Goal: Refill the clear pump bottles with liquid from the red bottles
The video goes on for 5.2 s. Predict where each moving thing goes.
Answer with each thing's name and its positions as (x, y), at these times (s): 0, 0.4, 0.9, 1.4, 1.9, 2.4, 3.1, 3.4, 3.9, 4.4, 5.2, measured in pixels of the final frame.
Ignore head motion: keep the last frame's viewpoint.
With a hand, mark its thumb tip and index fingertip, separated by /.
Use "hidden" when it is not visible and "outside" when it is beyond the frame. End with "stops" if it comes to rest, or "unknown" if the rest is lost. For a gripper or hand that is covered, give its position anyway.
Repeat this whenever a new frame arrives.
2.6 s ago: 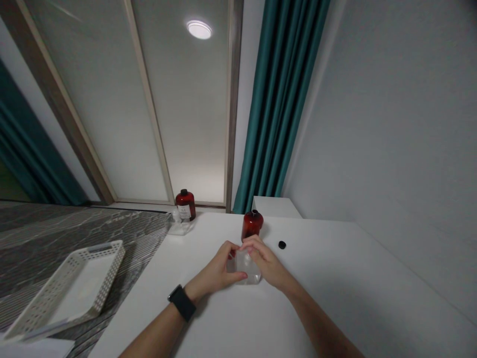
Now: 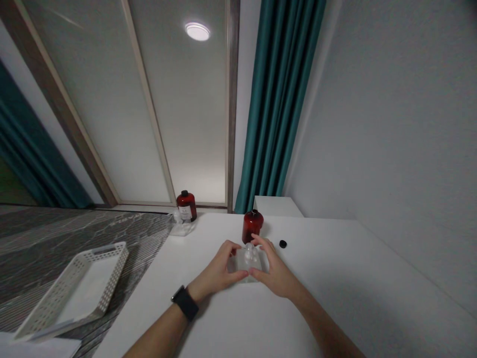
clear pump bottle: (248, 264) (248, 264) (232, 249) (228, 243) stops
red bottle with white label: (252, 226) (252, 226) (252, 226) (252, 226) (252, 226) (252, 228) (254, 258) stops
black bottle cap: (282, 244) (282, 244) (282, 244) (282, 244) (282, 244) (282, 244) (282, 244) (282, 244) (282, 244) (281, 246) (268, 236)
left hand: (245, 271)/(243, 251) (244, 278)/(244, 251) (230, 260)/(230, 236) (226, 252)/(223, 229) (226, 246)/(221, 226) (227, 246)/(223, 238) (226, 246)/(224, 244) (224, 242)/(221, 237) (249, 271)/(254, 247) (243, 264)/(250, 243) (242, 265)/(251, 245)
right hand: (251, 270)/(251, 236) (254, 275)/(250, 243) (256, 264)/(251, 243) (255, 267)/(248, 248) (263, 248)/(261, 239) (252, 230)/(263, 209) (257, 267)/(263, 230) (276, 250)/(271, 233) (284, 248)/(280, 239) (281, 250)/(275, 243) (268, 238)/(271, 236)

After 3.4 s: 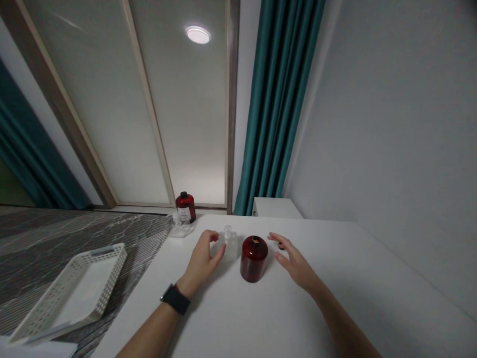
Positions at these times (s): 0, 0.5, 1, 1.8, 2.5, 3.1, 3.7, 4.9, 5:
black bottle cap: (281, 246) (281, 246) (280, 248) (266, 238) (256, 244) (261, 245) stops
left hand: (222, 244)/(220, 239) (248, 273)/(253, 249) (242, 266)/(249, 245) (241, 267)/(250, 247) (241, 265)/(253, 249) (242, 269)/(257, 254) (243, 272)/(258, 256) (242, 268)/(256, 252) (242, 268)/(256, 253)
right hand: (275, 252)/(270, 235) (283, 250)/(279, 241) (280, 252)/(275, 245) (267, 240)/(270, 238) (264, 247)/(259, 245) (265, 249)/(259, 247) (266, 250)/(259, 247) (265, 253)/(262, 246) (265, 253)/(263, 246)

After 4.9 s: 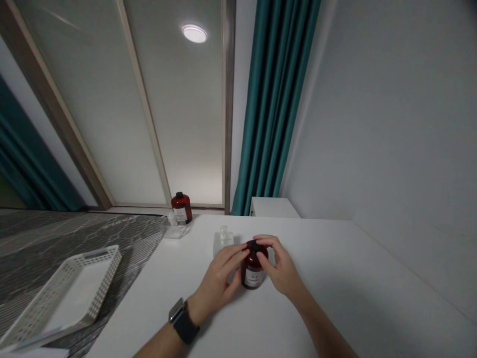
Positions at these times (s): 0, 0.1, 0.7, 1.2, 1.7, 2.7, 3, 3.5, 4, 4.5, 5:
red bottle with white label: (253, 266) (253, 266) (254, 266) (253, 266) (254, 266) (253, 266) (252, 265) (252, 266) (251, 264) (252, 260) (256, 245)
black bottle cap: (254, 245) (254, 245) (255, 245) (254, 245) (254, 245) (255, 244) (254, 243) (254, 245) (253, 244) (255, 241) (259, 228)
left hand: (237, 268)/(251, 252) (237, 268)/(252, 252) (237, 269)/(251, 252) (238, 269)/(251, 253) (237, 269)/(251, 252) (261, 249)/(256, 249) (262, 249)/(254, 246) (259, 249)/(248, 250) (249, 251)/(252, 246) (227, 261)/(237, 258) (219, 248)/(215, 227)
right hand: (261, 252)/(257, 245) (261, 252)/(258, 246) (261, 252)/(258, 245) (260, 252)/(255, 242) (260, 252)/(257, 238) (258, 263)/(256, 243) (257, 262)/(255, 242) (257, 262)/(254, 241) (258, 260)/(252, 240) (254, 257)/(255, 236) (257, 239)/(258, 224)

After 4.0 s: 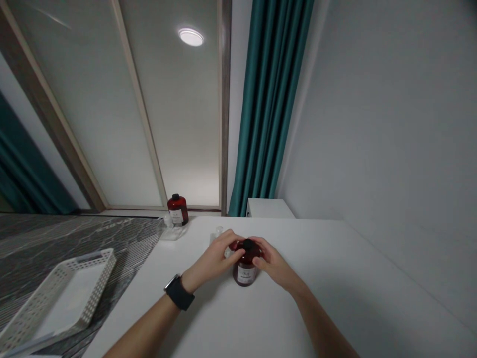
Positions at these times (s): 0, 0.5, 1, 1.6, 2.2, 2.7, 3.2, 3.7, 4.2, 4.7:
clear pump bottle: (218, 237) (218, 237) (218, 237) (218, 237) (214, 244) (223, 252) (248, 254) (286, 241) (300, 231) (308, 222)
red bottle with white label: (247, 264) (247, 260) (252, 245) (241, 221) stops
black bottle cap: (248, 244) (250, 241) (254, 228) (242, 207) stops
left hand: (244, 250)/(247, 246) (223, 261)/(232, 258) (216, 249)/(211, 228) (217, 252)/(214, 232) (216, 255)/(215, 234) (225, 265)/(224, 242) (246, 271)/(246, 242) (278, 255)/(278, 231) (291, 249)/(291, 226) (297, 237)/(295, 217)
right hand: (253, 259)/(248, 241) (249, 257)/(250, 236) (252, 240)/(253, 224) (241, 214)/(243, 204) (255, 221)/(258, 207) (230, 268)/(230, 237) (253, 268)/(250, 238) (285, 257)/(283, 230) (299, 248)/(299, 224) (318, 239)/(328, 225)

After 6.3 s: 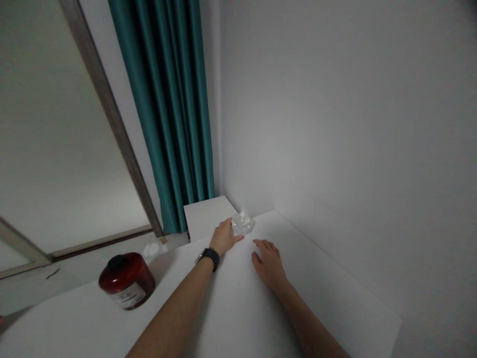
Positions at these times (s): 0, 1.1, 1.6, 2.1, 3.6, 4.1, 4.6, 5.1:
red bottle with white label: (127, 281) (127, 281) (127, 281) (127, 281) (121, 294) (79, 308) (150, 267) (138, 275)
black bottle cap: (117, 262) (117, 262) (117, 262) (117, 262) (117, 268) (76, 278) (151, 243) (135, 254)
left hand: (241, 237)/(235, 221) (237, 245)/(229, 226) (222, 271)/(224, 261) (169, 315)/(171, 315) outside outside outside outside
right hand: (257, 254)/(252, 242) (256, 254)/(251, 245) (262, 252)/(257, 246) (227, 270)/(223, 264) (106, 296)/(123, 260) (65, 310)/(82, 274) (144, 264)/(156, 239) (113, 298)/(108, 285)

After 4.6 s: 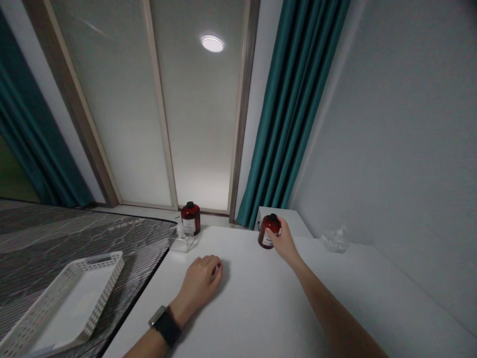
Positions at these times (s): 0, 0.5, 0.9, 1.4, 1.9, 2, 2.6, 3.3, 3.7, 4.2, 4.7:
clear pump bottle: (183, 240) (183, 240) (183, 240) (183, 239) (183, 240) (184, 239) (204, 247) (237, 273) (239, 276) (241, 274) (240, 272)
red bottle with white label: (191, 219) (191, 219) (191, 219) (191, 219) (192, 218) (192, 218) (224, 235) (263, 270) (268, 283) stops
left hand: (219, 266)/(220, 272) (213, 261)/(215, 266) (187, 241)/(169, 232) (190, 245)/(172, 232) (187, 246)/(173, 233) (187, 246)/(173, 234) (206, 256)/(198, 236) (236, 293)/(232, 259) (242, 297)/(233, 268) (240, 286)/(234, 282) (237, 284)/(234, 278)
right hand: (268, 228)/(274, 216) (268, 235)/(265, 227) (227, 243)/(221, 239) (199, 226)/(204, 215) (185, 214)/(192, 204) (186, 215)/(193, 205) (221, 229)/(224, 217) (263, 264)/(265, 245) (270, 278)/(271, 257) stops

